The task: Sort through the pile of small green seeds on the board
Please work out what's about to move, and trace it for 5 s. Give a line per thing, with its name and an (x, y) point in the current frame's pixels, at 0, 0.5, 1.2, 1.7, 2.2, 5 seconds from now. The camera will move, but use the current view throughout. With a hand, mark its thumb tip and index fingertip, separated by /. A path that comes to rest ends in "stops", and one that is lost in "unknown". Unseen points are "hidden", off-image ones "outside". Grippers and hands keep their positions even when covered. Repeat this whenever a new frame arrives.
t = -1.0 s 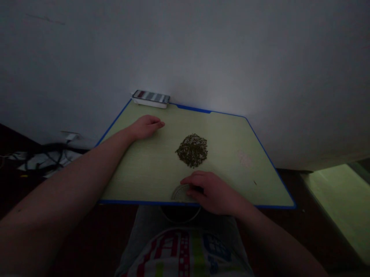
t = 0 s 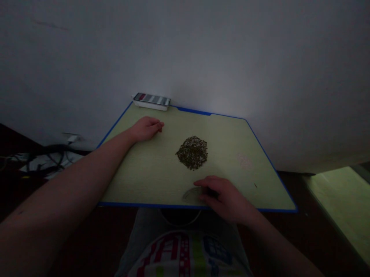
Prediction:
clear plastic protractor: (194, 195) (203, 190) (198, 183) (195, 179) (206, 177) (210, 165)
left hand: (163, 125)/(160, 133) (153, 128)/(160, 127) (153, 120)/(146, 122) (153, 118)/(145, 120) (154, 118)/(146, 122) (155, 117)/(148, 123)
right hand: (203, 195)/(193, 187) (209, 191)/(205, 192) (205, 191)/(198, 188) (200, 189)/(195, 185) (211, 187)/(206, 182) (213, 174)/(208, 170)

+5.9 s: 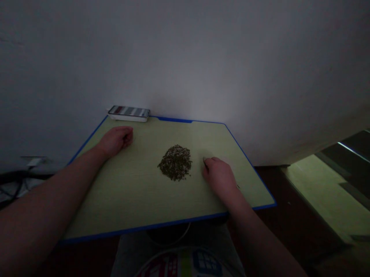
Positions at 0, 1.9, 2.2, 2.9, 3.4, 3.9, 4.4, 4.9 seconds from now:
clear plastic protractor: (205, 163) (209, 168) (202, 164) (208, 147) (197, 156) (196, 163) (201, 157) (195, 165)
right hand: (207, 167)/(206, 169) (212, 173)/(209, 175) (205, 170)/(203, 172) (216, 151)/(208, 144) (205, 156)/(196, 154) (203, 163)/(195, 160) (208, 158)/(201, 155) (201, 164)/(192, 161)

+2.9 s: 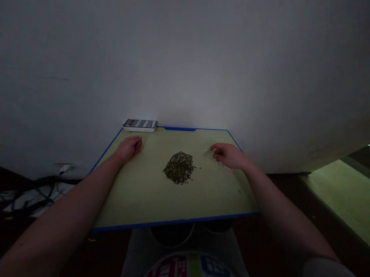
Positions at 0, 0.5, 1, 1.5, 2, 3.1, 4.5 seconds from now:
clear plastic protractor: (210, 153) (200, 162) (198, 168) (203, 163) (198, 171) (197, 173) (188, 198)
right hand: (217, 157)/(210, 151) (207, 162)/(199, 160) (205, 168)/(197, 165) (210, 164)/(203, 161) (203, 169)/(195, 166) (203, 172)/(196, 169) (196, 196)/(188, 192)

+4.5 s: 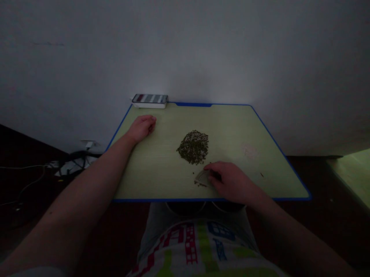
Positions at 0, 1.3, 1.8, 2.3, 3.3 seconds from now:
clear plastic protractor: (203, 178) (195, 170) (191, 189) (198, 179) (214, 161)
right hand: (212, 177)/(204, 172) (203, 170)/(195, 164) (199, 187)/(188, 184) (209, 178)/(200, 172) (219, 161)/(212, 155)

